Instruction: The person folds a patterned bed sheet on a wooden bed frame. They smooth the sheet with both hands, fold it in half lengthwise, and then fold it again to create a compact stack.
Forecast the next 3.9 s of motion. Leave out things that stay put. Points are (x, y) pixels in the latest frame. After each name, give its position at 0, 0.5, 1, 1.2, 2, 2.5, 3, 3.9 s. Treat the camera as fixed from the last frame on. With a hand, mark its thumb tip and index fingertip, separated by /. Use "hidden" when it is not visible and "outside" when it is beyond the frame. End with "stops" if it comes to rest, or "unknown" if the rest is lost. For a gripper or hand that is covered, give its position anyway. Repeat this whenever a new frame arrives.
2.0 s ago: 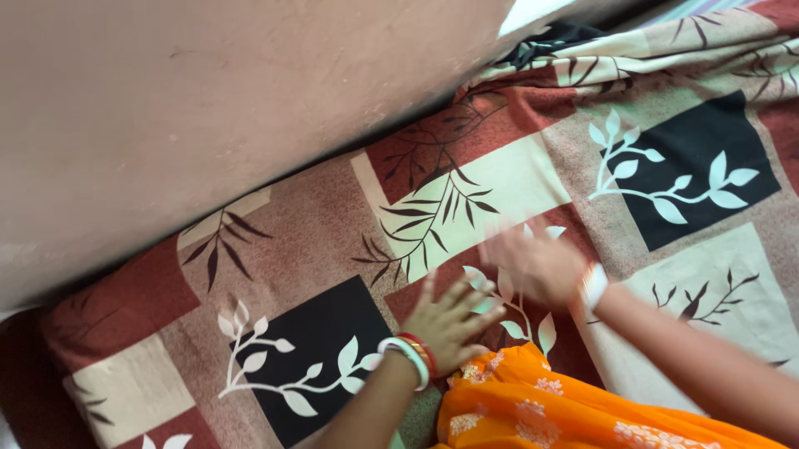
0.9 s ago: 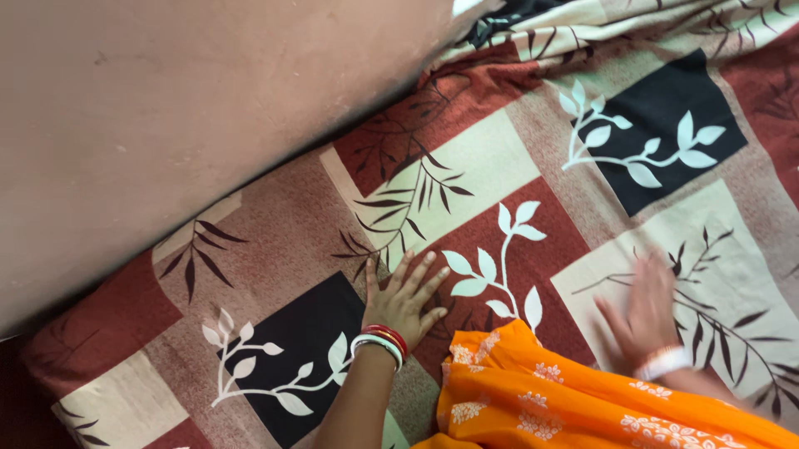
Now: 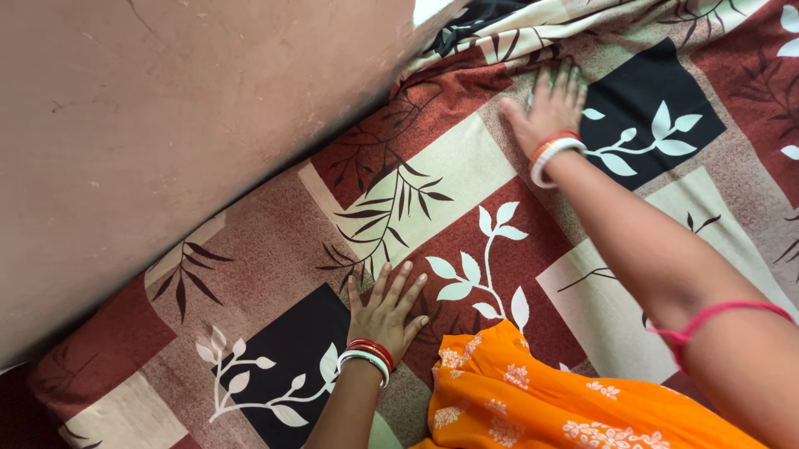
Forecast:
leaf-patterned bed sheet: (474, 231) (480, 234) (456, 228) (459, 221) (433, 228) (428, 236) (428, 242) (510, 209)
left hand: (428, 317)/(423, 274) (427, 316)/(422, 273) (327, 308)/(297, 267) (307, 335)/(282, 293) (418, 403)/(426, 364) (310, 302)/(294, 260) (314, 392)/(298, 358) (265, 360)/(242, 327)
right hand: (500, 95)/(549, 62) (583, 285)/(640, 255) (483, 176)/(502, 124) (444, 345)/(405, 321) (423, 138)/(415, 87) (422, 134)/(418, 85) (396, 376)/(360, 351) (498, 308)/(475, 279)

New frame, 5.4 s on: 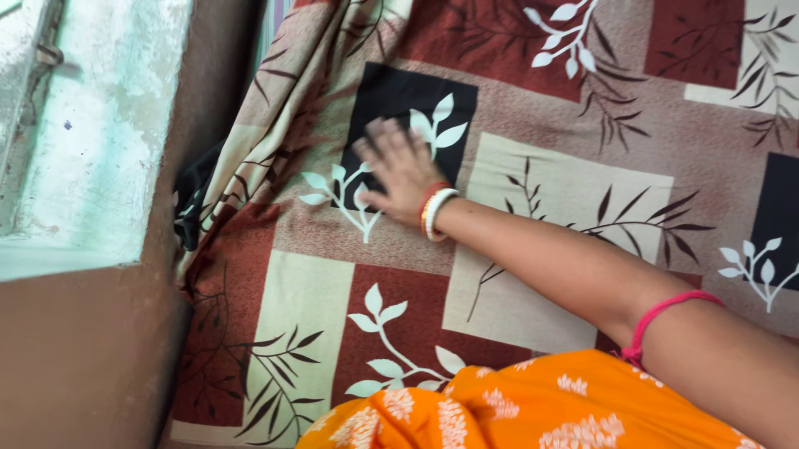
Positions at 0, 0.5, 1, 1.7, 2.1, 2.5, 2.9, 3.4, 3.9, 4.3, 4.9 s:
leaf-patterned bed sheet: (499, 193) (526, 199) (572, 212) (556, 210) (552, 202) (533, 185) (522, 177) (531, 163) (534, 118) (533, 100) (535, 103)
right hand: (358, 194)/(358, 137) (636, 275)/(688, 240) (506, 238)/(544, 184) (685, 250)/(727, 224) (608, 209)/(644, 166) (472, 194)/(495, 131) (680, 145)/(737, 124) (647, 148)/(679, 112) (645, 162)/(660, 105) (648, 162)/(660, 105) (426, 92)/(454, 30)

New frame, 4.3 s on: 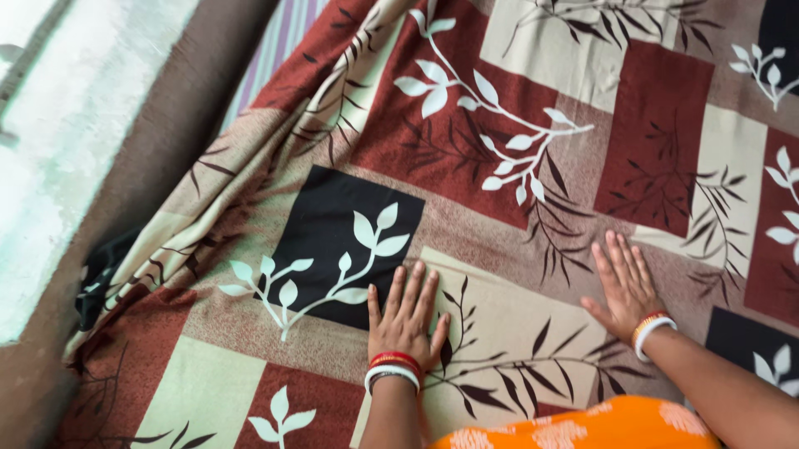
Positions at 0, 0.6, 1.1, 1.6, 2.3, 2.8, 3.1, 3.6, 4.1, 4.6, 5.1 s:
leaf-patterned bed sheet: (474, 218) (471, 224) (469, 236) (472, 234) (469, 226) (468, 227) (469, 225) (490, 187) (523, 135) (543, 98) (542, 74)
left hand: (444, 313)/(430, 267) (442, 309)/(417, 262) (426, 304)/(405, 263) (423, 307)/(404, 266) (420, 303)/(404, 264) (422, 304)/(407, 264) (457, 301)/(447, 257) (510, 192)/(511, 155) (467, 140)/(439, 110) (455, 160)/(424, 138) (459, 143)/(428, 119)
right hand: (583, 300)/(599, 244) (368, 194)/(405, 140) (458, 297)/(490, 238) (350, 187)/(368, 139) (580, 178)/(619, 161) (374, 146)/(397, 103) (373, 146)/(394, 100) (387, 134)/(390, 105) (632, 128)/(667, 98) (418, 83)/(432, 49) (670, 69)/(712, 49)

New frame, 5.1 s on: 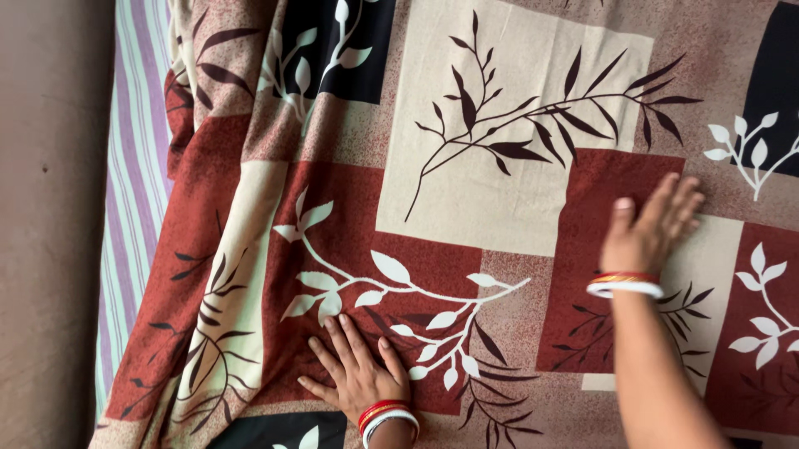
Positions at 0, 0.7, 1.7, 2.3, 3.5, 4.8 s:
leaf-patterned bed sheet: (468, 224) (470, 203) (464, 182) (468, 185) (518, 132) (512, 32)
left hand: (380, 338)/(340, 314) (382, 339)/(340, 317) (383, 339)/(343, 319) (383, 338)/(342, 317) (503, 266)/(482, 233) (395, 88)/(364, 47)
right hand: (627, 195)/(681, 169) (315, 209)/(334, 152) (303, 131)/(301, 77) (404, 284)/(423, 227) (543, 160)/(570, 117) (387, 12)/outside

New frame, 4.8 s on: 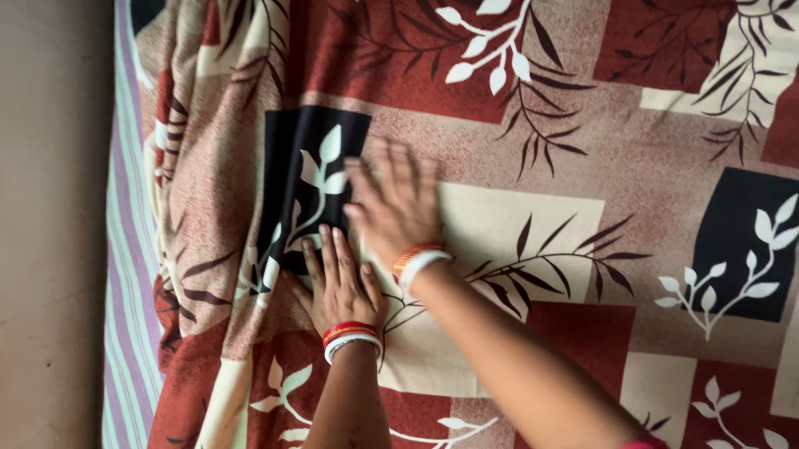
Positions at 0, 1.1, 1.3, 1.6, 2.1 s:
leaf-patterned bed sheet: (468, 218) (458, 214) (462, 220) (456, 216) (473, 170)
right hand: (353, 204)/(356, 157) (326, 133)/(329, 81) (294, 169)/(292, 122) (549, 222)/(577, 177) (373, 227)/(380, 179)

